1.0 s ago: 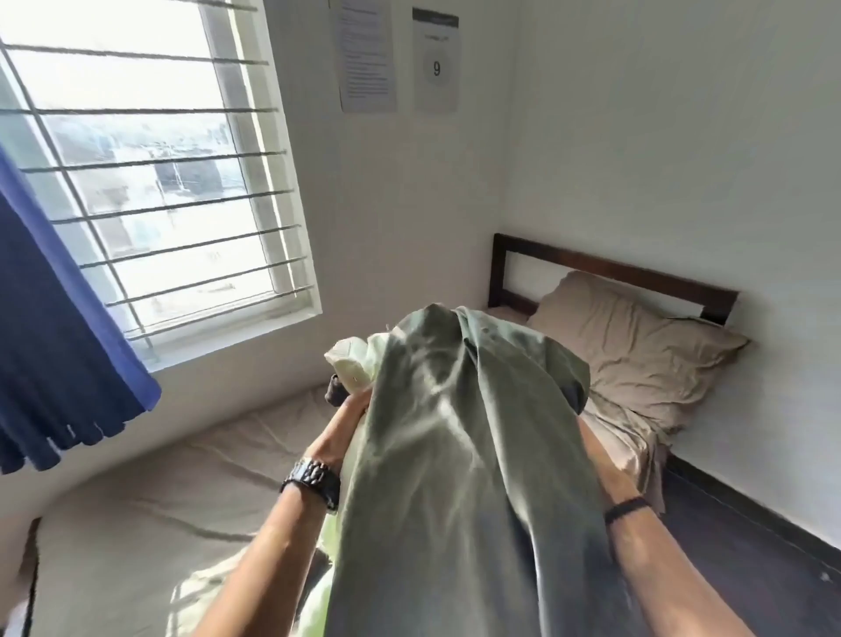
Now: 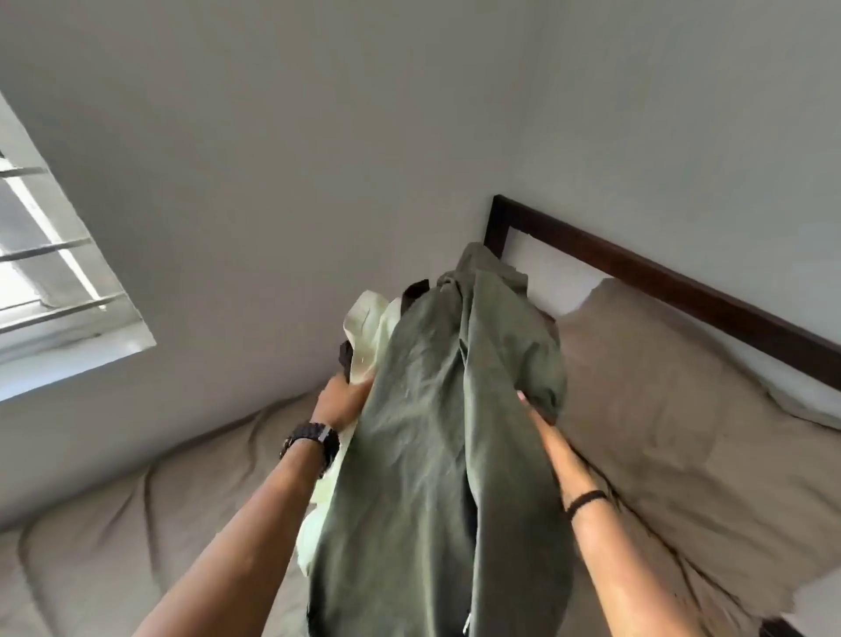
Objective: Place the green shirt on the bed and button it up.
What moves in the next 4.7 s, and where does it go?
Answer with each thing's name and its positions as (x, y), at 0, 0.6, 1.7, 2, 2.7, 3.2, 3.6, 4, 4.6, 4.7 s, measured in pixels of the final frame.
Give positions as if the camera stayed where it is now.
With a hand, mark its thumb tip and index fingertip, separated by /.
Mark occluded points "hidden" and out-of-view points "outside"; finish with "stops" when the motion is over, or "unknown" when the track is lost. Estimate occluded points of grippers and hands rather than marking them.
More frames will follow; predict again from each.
olive green button-up shirt: (453, 453) (451, 484) (443, 564) (452, 574) (451, 571) (449, 584) (489, 578) (642, 535) hidden hidden
pile of pale green, grey and black shirts: (371, 341) (384, 439) (361, 469) stops
left hand: (385, 377)/(378, 378) (413, 553)/(411, 506) (423, 633)/(447, 621) (404, 621)/(430, 633) (423, 609)/(432, 571) outside/(422, 628) (484, 459)/(503, 411) (675, 345)/(656, 311) outside outside
right hand: (509, 404)/(528, 402) (467, 541)/(456, 501) (472, 549)/(482, 510) (468, 592)/(476, 564) outside (466, 564)/(471, 556) (527, 464)/(537, 440) (796, 371)/(767, 351) unknown

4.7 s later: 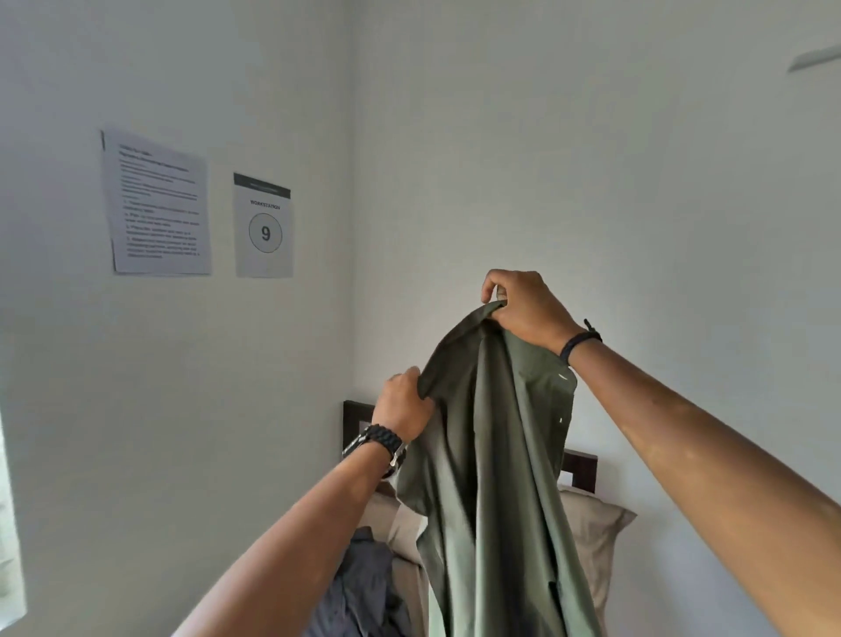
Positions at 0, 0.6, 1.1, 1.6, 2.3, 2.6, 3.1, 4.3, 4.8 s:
olive green button-up shirt: (497, 473) (495, 461) (491, 447) (429, 444) (412, 443) (420, 445) (470, 454) (439, 484) (456, 516)
left hand: (424, 398)/(420, 395) (430, 332)/(423, 335) (416, 272)/(406, 267) (446, 251)/(450, 247) (430, 263)/(434, 260) (423, 283)/(411, 290) (423, 312)/(408, 323) (351, 352)/(363, 348) (347, 400)/(375, 398)
right hand: (503, 312)/(485, 307) (538, 320)/(547, 312) (532, 295)/(539, 305) (479, 319)/(474, 333) (446, 350)/(429, 346) (461, 331)/(456, 347) (461, 306)/(471, 326) (514, 333)/(510, 335) (546, 321)/(537, 324)

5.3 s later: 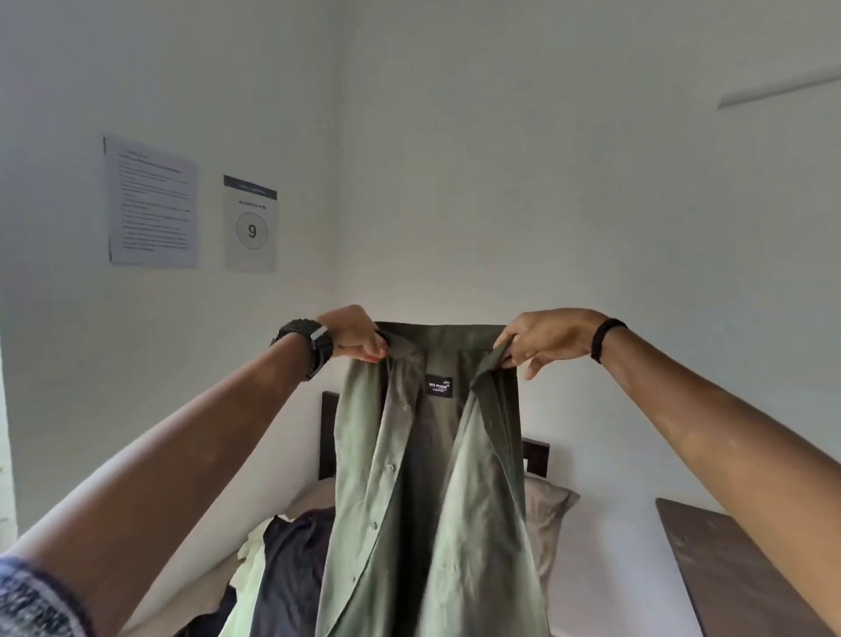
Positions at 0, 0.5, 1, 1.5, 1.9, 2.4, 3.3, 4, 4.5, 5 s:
olive green button-up shirt: (434, 493) (447, 555) (367, 497) outside outside outside outside outside outside outside
left hand: (380, 354)/(381, 353) (396, 328)/(382, 336) (341, 260)/(337, 264) (289, 566)/(282, 570) (290, 583)/(286, 570) outside/(282, 623) outside outside outside outside
right hand: (516, 360)/(496, 361) (501, 354)/(514, 360) (447, 259)/(441, 265) (345, 577)/(350, 570) (335, 584)/(332, 575) outside outside outside outside outside

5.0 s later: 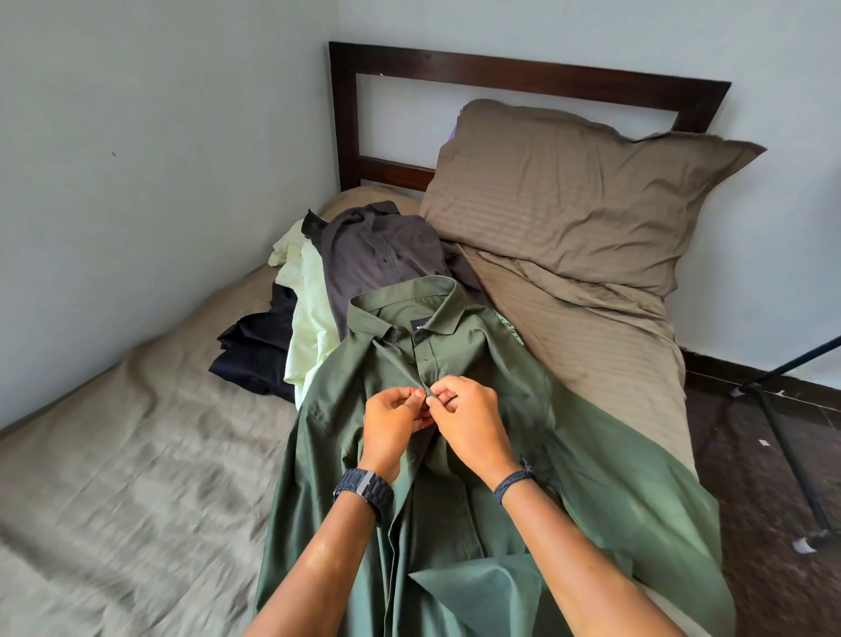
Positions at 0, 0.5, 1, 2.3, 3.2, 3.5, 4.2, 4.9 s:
olive green button-up shirt: (440, 473) (442, 479) (445, 481) (444, 504) (452, 523) (452, 522) (457, 527) (475, 537)
left hand: (418, 393)/(430, 399) (420, 397)/(435, 401) (434, 391)/(444, 402) (423, 462)/(429, 458) (456, 471)/(458, 473) (457, 477)/(460, 477) (464, 464)/(468, 468) (471, 447)/(474, 440)
right hand: (430, 395)/(430, 403) (432, 393)/(435, 407) (435, 395)/(439, 402) (454, 473)/(467, 479) (471, 471)/(472, 478) (469, 473)/(463, 472) (475, 474)/(475, 479) (499, 449)/(488, 444)

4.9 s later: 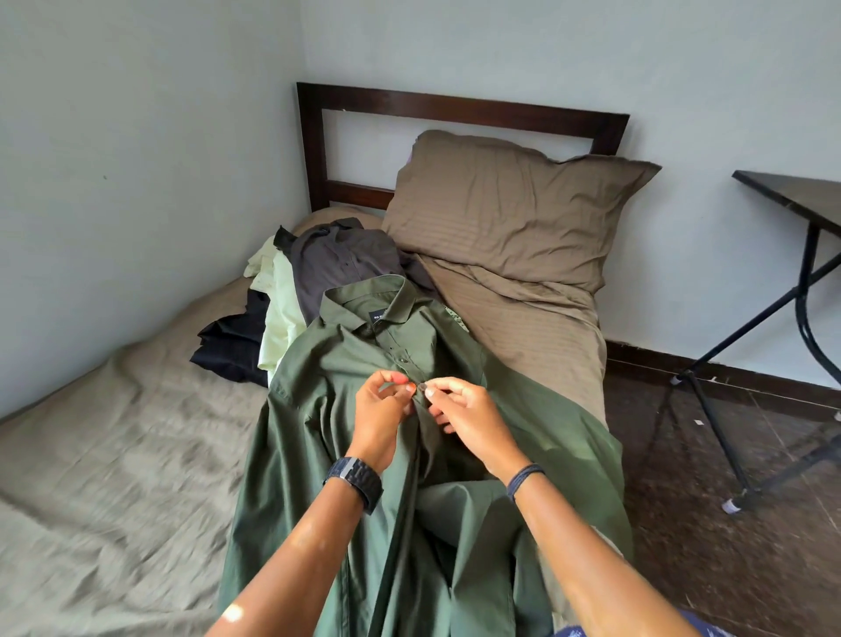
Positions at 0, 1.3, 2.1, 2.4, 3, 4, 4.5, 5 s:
olive green button-up shirt: (410, 460) (436, 473) (416, 470) (413, 468) (415, 465) (415, 456) (419, 455) (428, 426)
left hand: (409, 394)/(408, 384) (458, 413)/(461, 406) (458, 446)/(446, 443) (453, 447)/(444, 442) (463, 432)/(451, 425) (464, 418)/(446, 414) (463, 411)/(448, 401) (481, 385)/(469, 374)
right hand: (428, 391)/(420, 388) (504, 409)/(512, 409) (465, 442)/(463, 441) (467, 436)/(463, 429) (477, 431)/(468, 431) (464, 427)/(463, 431) (479, 412)/(474, 414) (492, 380)/(484, 383)

